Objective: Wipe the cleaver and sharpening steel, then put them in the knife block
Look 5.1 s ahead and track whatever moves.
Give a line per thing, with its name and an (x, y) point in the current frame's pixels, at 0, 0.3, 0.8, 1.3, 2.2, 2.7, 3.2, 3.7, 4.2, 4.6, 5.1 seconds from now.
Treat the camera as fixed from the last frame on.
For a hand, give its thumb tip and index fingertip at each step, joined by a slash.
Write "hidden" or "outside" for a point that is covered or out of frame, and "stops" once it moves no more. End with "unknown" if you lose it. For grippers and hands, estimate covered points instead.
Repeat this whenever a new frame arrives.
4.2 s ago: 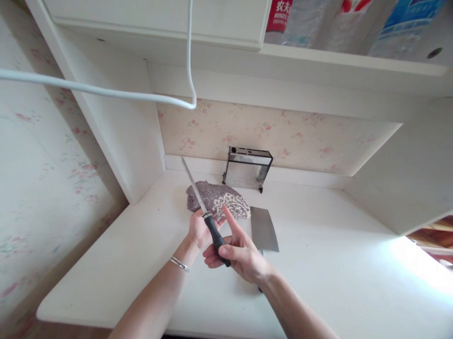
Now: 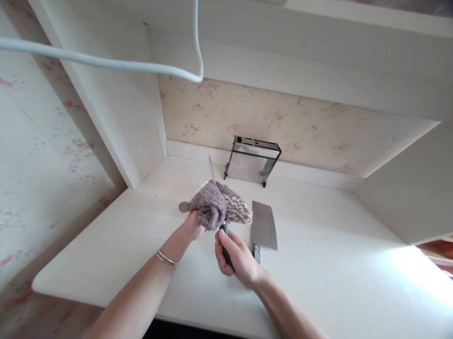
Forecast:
black-handled sharpening steel: (222, 220) (211, 227) (229, 212) (230, 230) (246, 244) (245, 231) (231, 239) stops
gray-brown patterned towel: hidden (186, 186) (174, 181) (221, 207) (175, 184) (185, 185) (204, 195) (221, 212) (258, 237) (340, 262) (339, 262)
right hand: (221, 231)/(219, 248) (219, 236)/(214, 253) (231, 228)/(229, 231) (226, 230)/(225, 223) (258, 260)/(250, 250) (251, 248)/(239, 240) (232, 253)/(228, 263) (251, 228)/(249, 210) (279, 222)/(278, 206) (351, 248)/(350, 237) (356, 258)/(353, 251)

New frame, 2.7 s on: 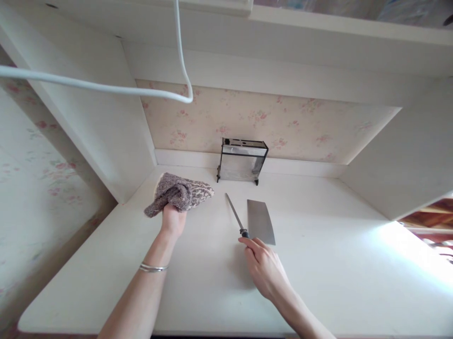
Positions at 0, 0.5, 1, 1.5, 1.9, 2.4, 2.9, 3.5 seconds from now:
black-handled sharpening steel: (243, 231) (230, 241) stops
gray-brown patterned towel: (178, 194) (198, 201) (216, 215) (254, 236) (334, 248) stops
left hand: (181, 192)/(183, 188) (203, 202)/(201, 194) (216, 220)/(215, 212) (236, 263)/(241, 229) (227, 216)/(227, 216) (228, 223)/(229, 221) stops
right hand: (250, 247)/(238, 241) (232, 256)/(229, 265) (247, 228)/(244, 211) (273, 219)/(271, 203) (342, 233)/(341, 223) (348, 242)/(345, 235) stops

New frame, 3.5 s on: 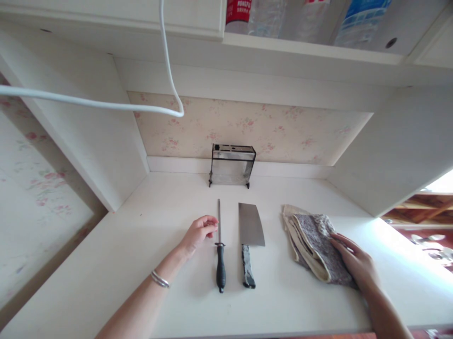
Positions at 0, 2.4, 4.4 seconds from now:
steel cleaver: (250, 235) (254, 124) (245, 140)
right hand: (333, 240)/(331, 235) (263, 107)/(273, 100) (247, 125)/(252, 123)

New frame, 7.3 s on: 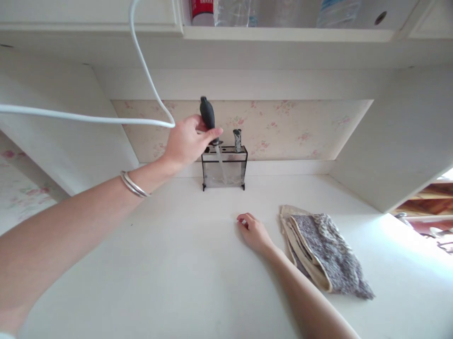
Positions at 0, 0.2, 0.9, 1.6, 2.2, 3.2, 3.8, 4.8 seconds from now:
black-handled sharpening steel: (216, 142) (209, 109) (214, 115) (224, 138) (224, 148) (289, 153) stops
black and silver knife block: (224, 169) (224, 169) (224, 169) (224, 169) (224, 169) (224, 169) hidden (286, 172)
left hand: (222, 131)/(212, 131) (216, 95)/(206, 95) (221, 98)/(209, 103) (230, 131)/(222, 131) (230, 142)/(223, 142) (203, 144)/(201, 146) unknown

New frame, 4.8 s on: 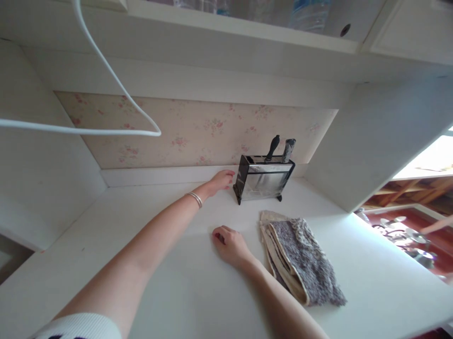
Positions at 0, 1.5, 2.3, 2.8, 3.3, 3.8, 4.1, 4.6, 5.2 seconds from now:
black and silver knife block: (263, 179) (254, 182) stops
left hand: (238, 174)/(240, 173) (172, 261)/(176, 246) (170, 259)/(173, 244) (169, 258)/(175, 248) (169, 258)/(176, 251) stops
right hand: (217, 238)/(213, 238) (174, 262)/(168, 262) (175, 263)/(170, 261) (173, 264)/(166, 262) stops

